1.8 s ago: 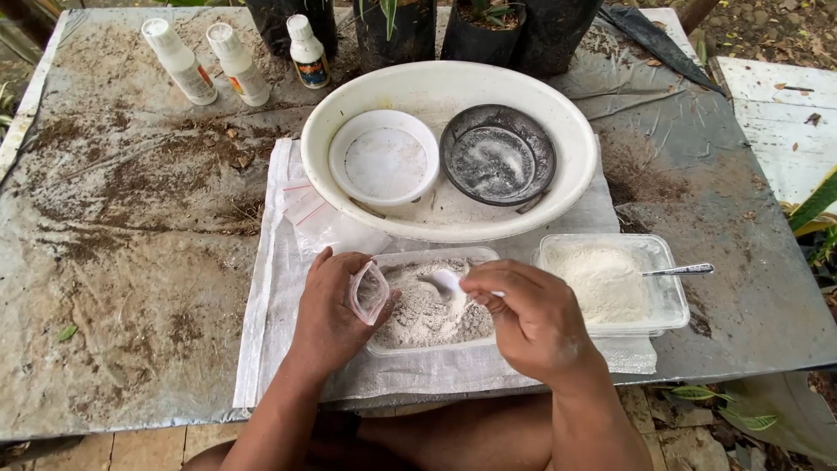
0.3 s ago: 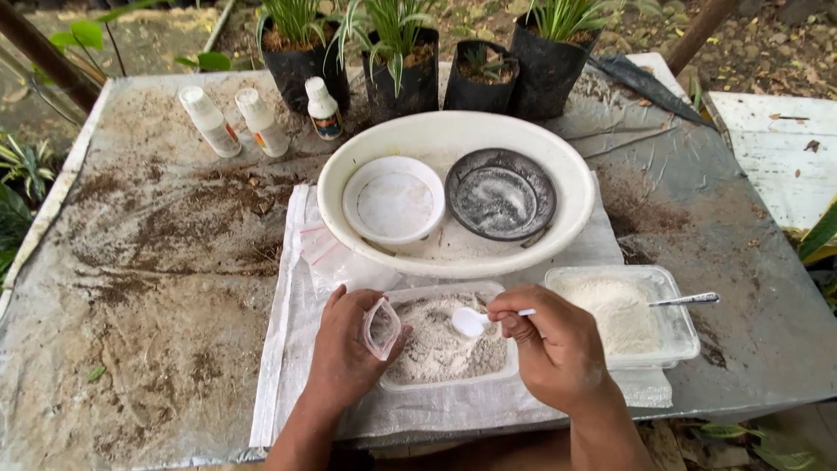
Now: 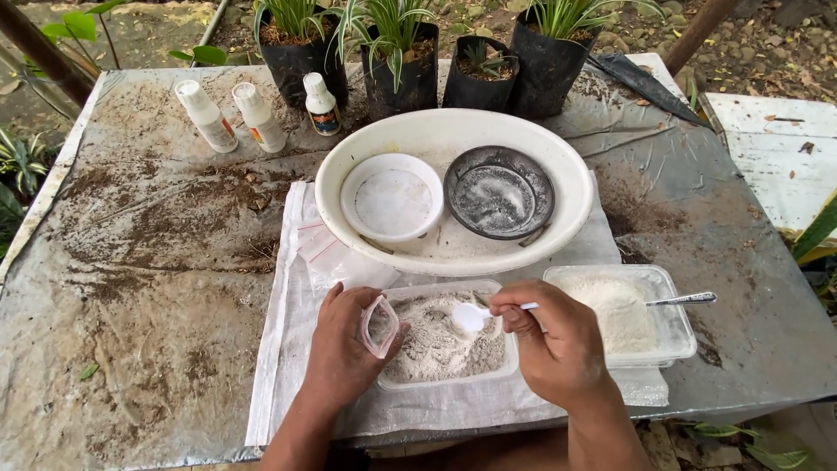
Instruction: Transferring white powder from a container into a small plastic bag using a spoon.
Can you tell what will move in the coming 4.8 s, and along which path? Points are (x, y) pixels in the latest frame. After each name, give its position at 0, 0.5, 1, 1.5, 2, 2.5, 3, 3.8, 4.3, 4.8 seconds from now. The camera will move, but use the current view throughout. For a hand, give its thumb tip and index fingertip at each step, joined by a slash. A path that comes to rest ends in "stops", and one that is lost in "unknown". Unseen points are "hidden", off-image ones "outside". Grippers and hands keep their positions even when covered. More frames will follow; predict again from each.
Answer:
white plastic spoon: (480, 315) (478, 315) (475, 319) (463, 308) (482, 308) (474, 313) (437, 315) (475, 313) (420, 321) (474, 315)
small clear zip bag: (379, 327) (379, 327) (379, 328) (382, 327) (380, 328) (381, 327) (376, 330) (381, 327) (380, 331) (362, 321)
right hand: (507, 308)/(495, 303) (502, 307)/(490, 302) (494, 308)/(484, 303) (529, 296)/(518, 286) (511, 295)/(501, 291) (496, 304)/(486, 299) (487, 316)/(467, 309) (498, 300)/(488, 295) (453, 345)/(446, 335) (494, 311)/(482, 301)

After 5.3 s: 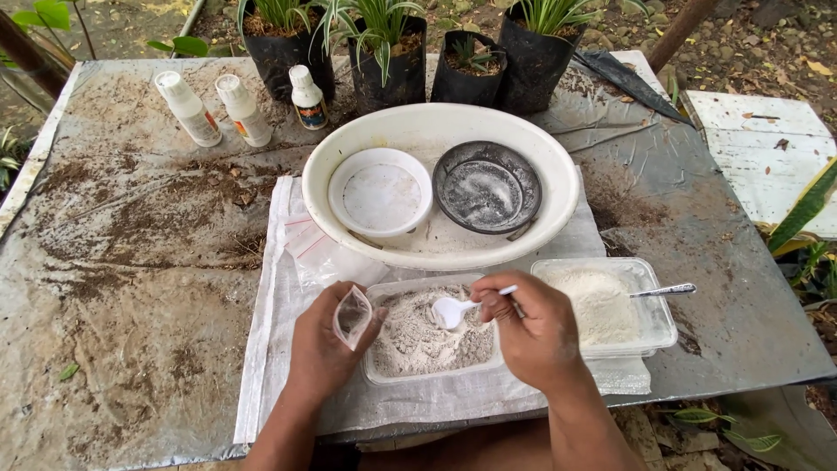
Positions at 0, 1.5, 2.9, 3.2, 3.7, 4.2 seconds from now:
white plastic spoon: (463, 306) (454, 322) (444, 315) (448, 314) (453, 311) (468, 305)
right hand: (485, 298)/(478, 290) (469, 320)/(462, 316) (470, 314)/(448, 309) (473, 312)/(454, 306) (473, 306)/(458, 298) (496, 290)/(486, 286)

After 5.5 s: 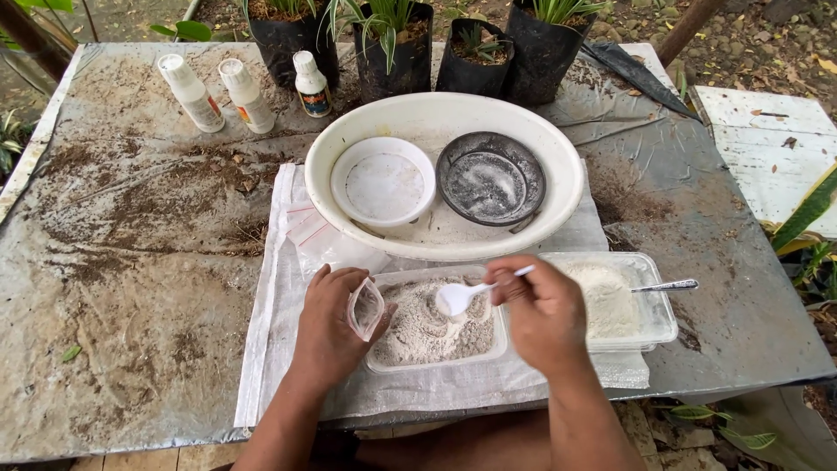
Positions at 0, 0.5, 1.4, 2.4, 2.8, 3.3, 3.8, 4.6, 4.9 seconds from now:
white plastic spoon: (471, 292) (403, 304) (458, 298) (473, 290) (411, 300) (468, 297) (455, 300) (400, 305) (449, 302)
small clear zip bag: (365, 309) (368, 314) (367, 309) (367, 308) (367, 312) (332, 295) (364, 307) stops
left hand: (395, 313)/(372, 279) (396, 319)/(372, 279) (392, 310)/(369, 281) (391, 311)/(371, 280) (396, 315)/(373, 280) (369, 296)/(351, 272) (390, 315)/(366, 282) stops
right hand: (499, 276)/(489, 271) (441, 319)/(424, 313) (479, 294)/(464, 290) (512, 272)/(497, 271) (446, 319)/(437, 304) (499, 288)/(488, 282) (473, 285)/(460, 286) (430, 333)/(420, 321) (469, 289)/(461, 287)

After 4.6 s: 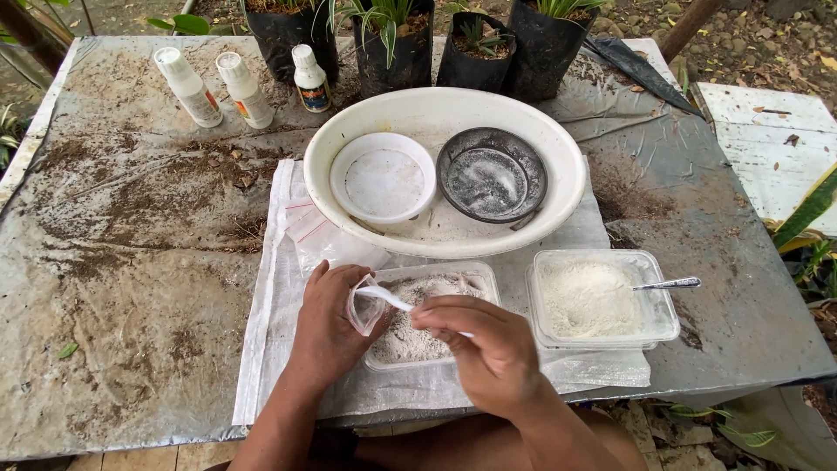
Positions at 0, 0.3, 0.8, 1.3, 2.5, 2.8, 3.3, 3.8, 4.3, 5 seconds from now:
white plastic spoon: (399, 304) (448, 301) (460, 296) (472, 287) (460, 294) (466, 285) (460, 292) stops
right hand: (429, 331)/(419, 320) (469, 288)/(460, 285) (482, 284)/(467, 283) (520, 265)/(504, 263) (483, 278)/(470, 279) (518, 265)/(501, 263) (501, 292)/(482, 286) (475, 288)/(461, 285) (483, 274)/(470, 275) (499, 296)/(486, 292)

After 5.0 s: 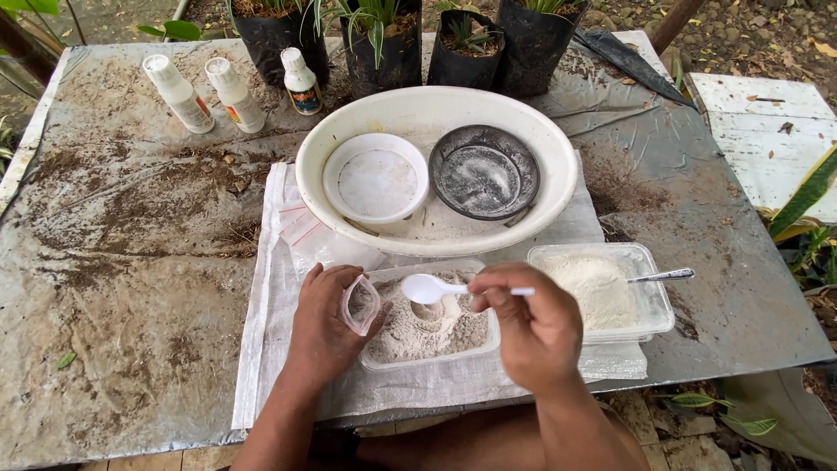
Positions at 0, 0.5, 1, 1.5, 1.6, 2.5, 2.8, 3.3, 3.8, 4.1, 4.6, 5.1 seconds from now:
right hand: (492, 292)/(479, 288) (468, 282)/(455, 282) (502, 266)/(488, 264) (497, 281)/(481, 281) (472, 280)/(461, 278) (493, 282)/(481, 274) (476, 300)/(466, 289) (459, 290)/(448, 282) (462, 293)/(449, 287) (470, 294)/(458, 286) (460, 289)/(442, 292) (465, 290)/(448, 288)

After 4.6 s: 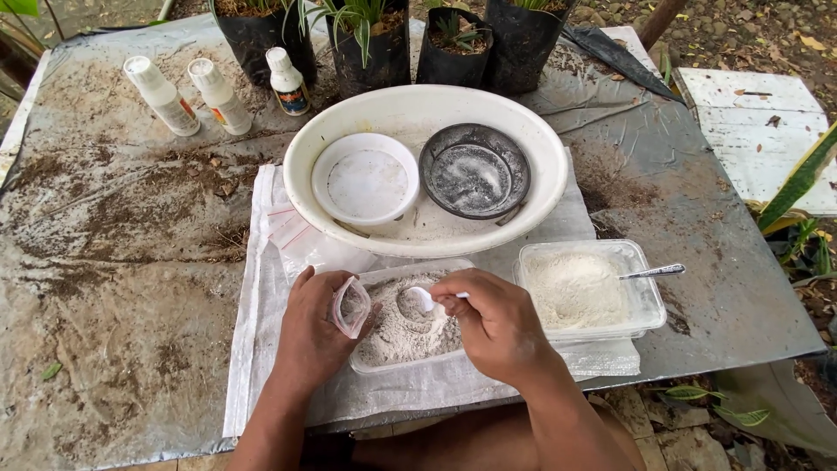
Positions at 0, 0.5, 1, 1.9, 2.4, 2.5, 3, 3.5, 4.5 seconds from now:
white plastic spoon: (428, 300) (440, 303) (448, 293) (438, 291) (431, 304) (426, 305) (432, 296) (435, 293) (450, 292)
small clear zip bag: (351, 307) (351, 307) (351, 307) (319, 299) (347, 307) stops
left hand: (373, 313)/(352, 281) (372, 316)/(353, 284) (378, 313)/(355, 284) (357, 297)/(337, 275) (371, 309)/(347, 282) stops
right hand: (450, 291)/(432, 294) (455, 292)/(438, 291) (471, 280)/(459, 275) (465, 293)/(450, 292) (457, 294)/(439, 294) (451, 297)/(432, 297) (463, 286)/(448, 285) (462, 285)/(446, 286) (470, 276)/(454, 275)

